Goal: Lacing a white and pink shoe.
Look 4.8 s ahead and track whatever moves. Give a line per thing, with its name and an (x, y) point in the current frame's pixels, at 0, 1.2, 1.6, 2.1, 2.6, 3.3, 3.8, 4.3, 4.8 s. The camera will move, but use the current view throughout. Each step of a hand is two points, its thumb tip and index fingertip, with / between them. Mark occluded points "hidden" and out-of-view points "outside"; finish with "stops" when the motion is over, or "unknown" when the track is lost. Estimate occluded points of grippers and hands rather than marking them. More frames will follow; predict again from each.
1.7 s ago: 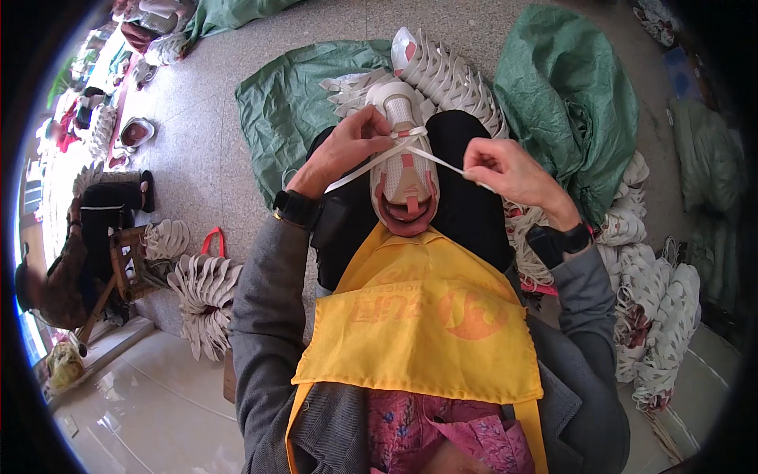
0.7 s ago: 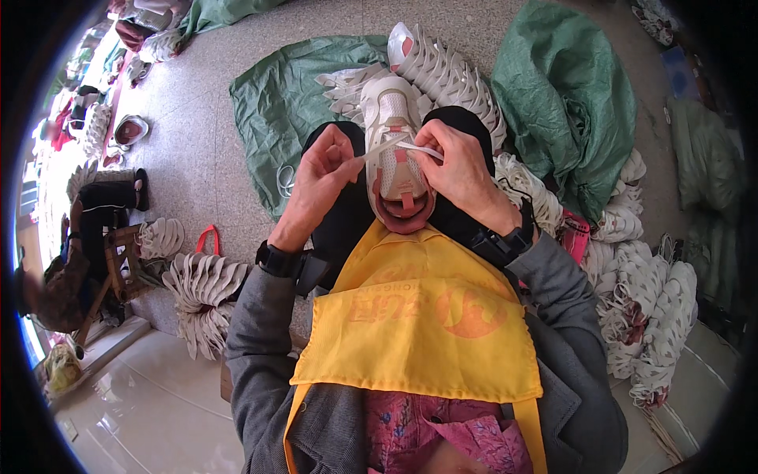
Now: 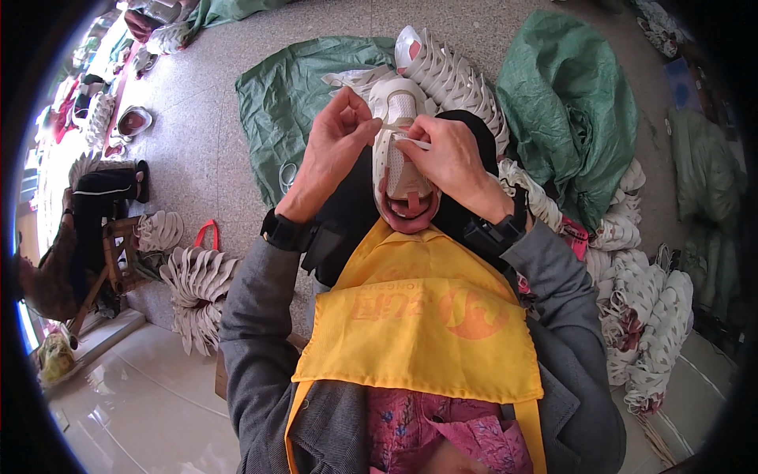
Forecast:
left hand: (382, 118)/(368, 119) (369, 149)/(361, 147) (326, 161)/(319, 159) (201, 197)/(198, 201) (156, 226)/(155, 230) (137, 198)/(136, 196) (358, 192)/(348, 196) (361, 146)/(356, 149) (363, 145)/(358, 146)
right hand: (399, 142)/(414, 136) (447, 151)/(449, 149) (516, 156)/(517, 151) (602, 185)/(602, 182) (620, 205)/(619, 201) (626, 173)/(620, 171) (456, 175)/(455, 179) (436, 129)/(430, 124) (435, 133)/(433, 128)

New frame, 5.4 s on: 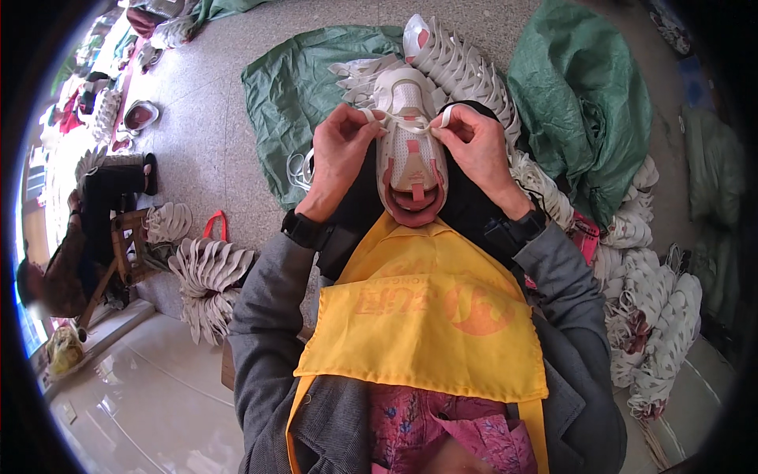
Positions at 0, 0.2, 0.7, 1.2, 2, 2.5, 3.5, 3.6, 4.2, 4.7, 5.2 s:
white shoelace: (409, 126) (408, 125) (411, 126) (410, 126) (411, 124) (408, 124) (393, 119) (395, 118) (394, 122) (405, 121) (415, 126)
left hand: (375, 122)/(369, 125) (375, 128)/(368, 130) (381, 127)/(384, 123) (387, 127)/(374, 122) (394, 143)/(383, 127) (385, 150)/(381, 131) (388, 143)/(385, 128) (387, 143)/(385, 128) (381, 133)/(382, 121) (385, 131)/(380, 126) (415, 118)/(418, 106)
right hand: (434, 128)/(437, 125) (436, 128)/(437, 125) (435, 130)/(437, 123) (439, 126)/(447, 121) (438, 144)/(436, 127) (442, 134)/(437, 126) (399, 136)/(396, 128) (398, 136)/(398, 128) (403, 126)/(408, 123) (424, 118)/(429, 122) (420, 102)/(424, 108)

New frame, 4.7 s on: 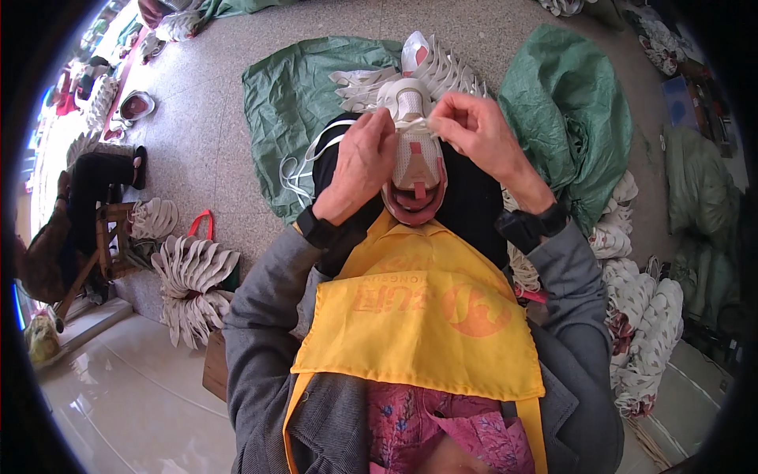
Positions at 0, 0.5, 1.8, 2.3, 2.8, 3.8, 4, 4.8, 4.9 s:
white shoelace: (412, 124) (420, 130) (411, 139) stops
left hand: (390, 134)/(387, 128) (420, 123)/(424, 113) (255, 155)/(251, 153) (393, 133)/(388, 127) (394, 135)/(392, 125) (398, 141)/(392, 130) (399, 141)/(389, 135) (399, 149)/(390, 144) (399, 149)/(390, 144)
right hand: (432, 122)/(435, 126) (429, 107)/(431, 113) (563, 143)/(556, 142) (459, 153)/(464, 150) (453, 149)/(459, 147) (489, 156)/(495, 161) (459, 144)/(465, 135) (452, 136)/(442, 131) (454, 135)/(445, 129)

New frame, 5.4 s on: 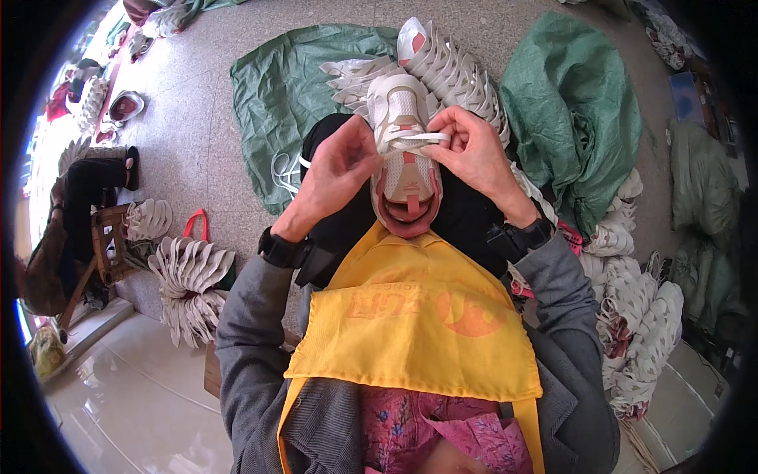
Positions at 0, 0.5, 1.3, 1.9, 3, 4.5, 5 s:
left hand: (381, 159)/(371, 151) (327, 186)/(320, 183) (308, 173)/(299, 171) (201, 206)/(196, 208) (120, 160)/(121, 161) (367, 152)/(360, 153) (371, 143)/(365, 147)
right hand: (424, 149)/(434, 131) (436, 160)/(441, 146) (475, 153)/(475, 145) (583, 176)/(579, 168) (598, 156)/(592, 155) (434, 147)/(432, 140) (437, 149)/(436, 141)

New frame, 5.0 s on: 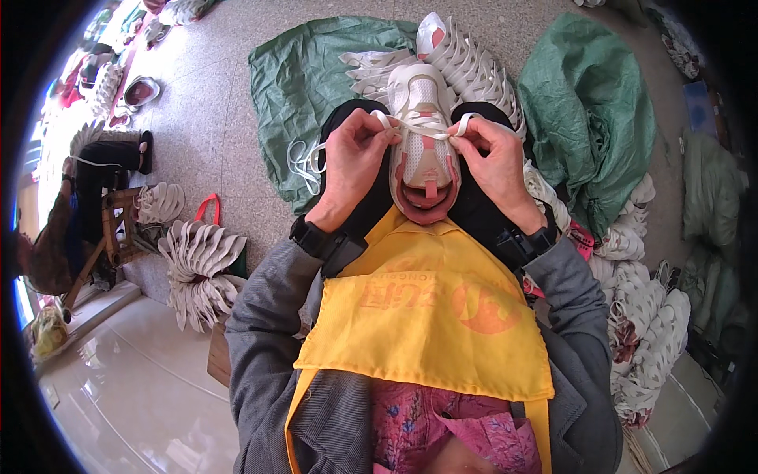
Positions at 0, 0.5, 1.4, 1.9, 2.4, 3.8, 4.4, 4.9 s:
left hand: (391, 129)/(386, 133) (393, 133)/(384, 134) (399, 138)/(390, 133) (401, 151)/(396, 135) (394, 146)/(397, 129) (403, 129)/(402, 121) (427, 128)/(426, 127) (227, 150)/(231, 155)
right hand: (457, 138)/(456, 131) (457, 137)/(457, 131) (451, 151)/(459, 135) (461, 146)/(461, 133) (460, 140)/(455, 132) (466, 133)/(473, 132) (448, 137)/(452, 141) (607, 152)/(607, 161)

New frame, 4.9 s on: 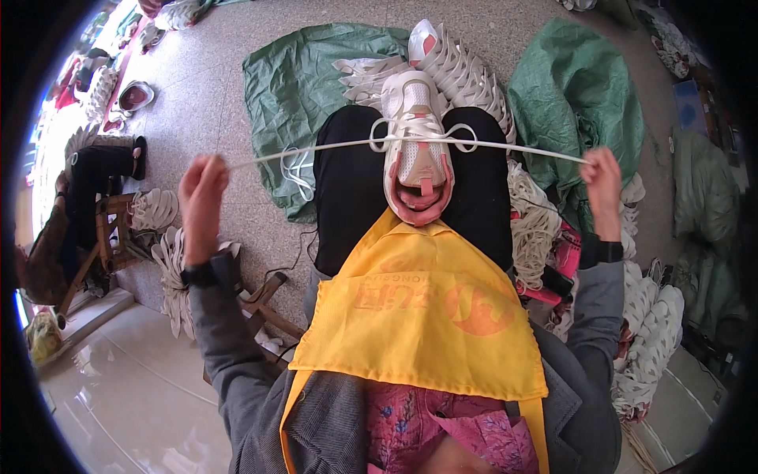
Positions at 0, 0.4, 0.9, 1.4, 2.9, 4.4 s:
left hand: (223, 155)/(227, 160) (346, 146)/(340, 125) (396, 135)/(392, 129) (389, 125)/(381, 128) (397, 162)/(386, 156) (365, 165)/(356, 170)
right hand: (594, 152)/(595, 160) (513, 147)/(510, 145) (475, 155)/(481, 155) (476, 155)/(482, 157) (457, 130)/(451, 127) (446, 152)/(447, 148)

